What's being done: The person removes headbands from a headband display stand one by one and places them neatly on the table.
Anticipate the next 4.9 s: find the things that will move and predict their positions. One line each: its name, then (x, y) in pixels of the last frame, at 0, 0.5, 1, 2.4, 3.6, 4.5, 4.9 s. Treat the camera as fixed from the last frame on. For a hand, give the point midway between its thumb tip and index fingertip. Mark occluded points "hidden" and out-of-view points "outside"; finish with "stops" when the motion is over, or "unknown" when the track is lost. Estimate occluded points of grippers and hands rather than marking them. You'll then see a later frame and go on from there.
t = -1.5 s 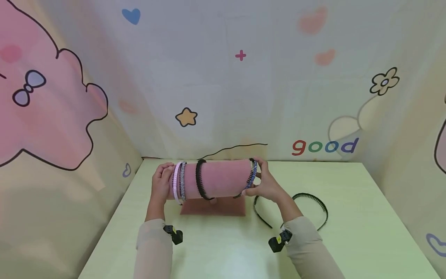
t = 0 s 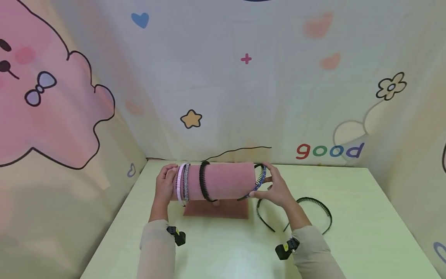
blue beaded headband: (259, 179) (266, 183) (274, 192) (312, 207) (346, 220) (357, 222) (359, 221)
right hand: (257, 174) (266, 178) (276, 184) (319, 199) (346, 205) stops

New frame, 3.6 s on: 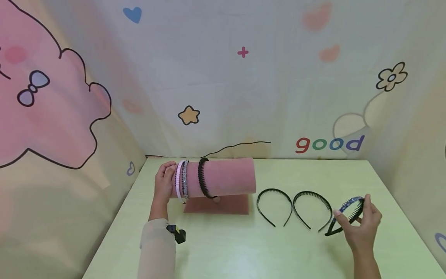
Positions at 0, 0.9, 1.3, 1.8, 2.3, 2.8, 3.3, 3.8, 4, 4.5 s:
blue beaded headband: (346, 214) (358, 216) (360, 216) (355, 210) (351, 212) stops
right hand: (347, 199) (345, 202) (346, 200) (345, 198) (342, 202) (341, 201) (345, 196) (336, 194) (331, 192) (300, 190)

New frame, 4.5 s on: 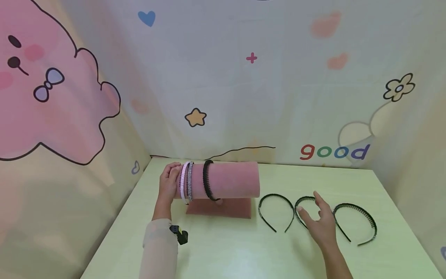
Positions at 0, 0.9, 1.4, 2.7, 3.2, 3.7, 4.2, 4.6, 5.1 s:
thick black toothed headband: (206, 180) (206, 180) (206, 180) (206, 180) (205, 179) (206, 179) (209, 180) (217, 180) (220, 179)
right hand: (304, 196) (257, 178) (242, 169) (209, 164) (208, 170) (210, 172) (212, 172) (217, 171) (219, 171)

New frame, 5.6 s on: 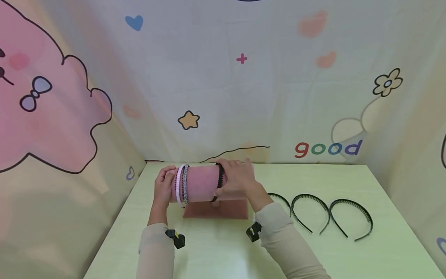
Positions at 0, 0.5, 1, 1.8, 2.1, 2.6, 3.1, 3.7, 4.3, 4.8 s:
thick black toothed headband: (221, 181) (228, 181) (235, 180) (246, 180) (247, 180) (247, 180) (251, 179) (254, 178) (261, 181) (268, 198)
right hand: (219, 173) (226, 174) (233, 174) (244, 175) (244, 173) (243, 175) (248, 174) (251, 175) (259, 178) (271, 193)

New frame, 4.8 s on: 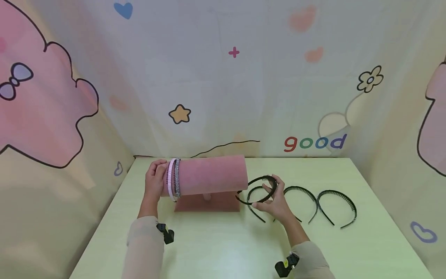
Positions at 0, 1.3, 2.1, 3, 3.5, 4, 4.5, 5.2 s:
thick black toothed headband: (260, 190) (269, 228) (276, 240) (272, 243) (271, 239) (269, 240) (269, 237) (269, 237)
right hand: (263, 185) (272, 211) (270, 220) (266, 223) (266, 219) (267, 215) (267, 208) (253, 198)

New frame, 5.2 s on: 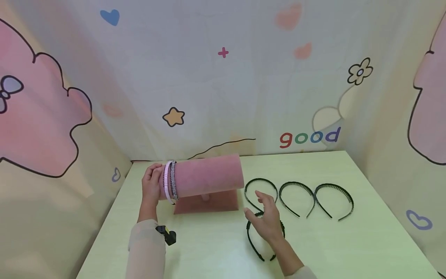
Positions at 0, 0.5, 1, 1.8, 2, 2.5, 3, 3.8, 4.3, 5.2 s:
right hand: (250, 197) (237, 190) (224, 185) (212, 176) (209, 175) (202, 172) (191, 170) (182, 167) (178, 169) (178, 171)

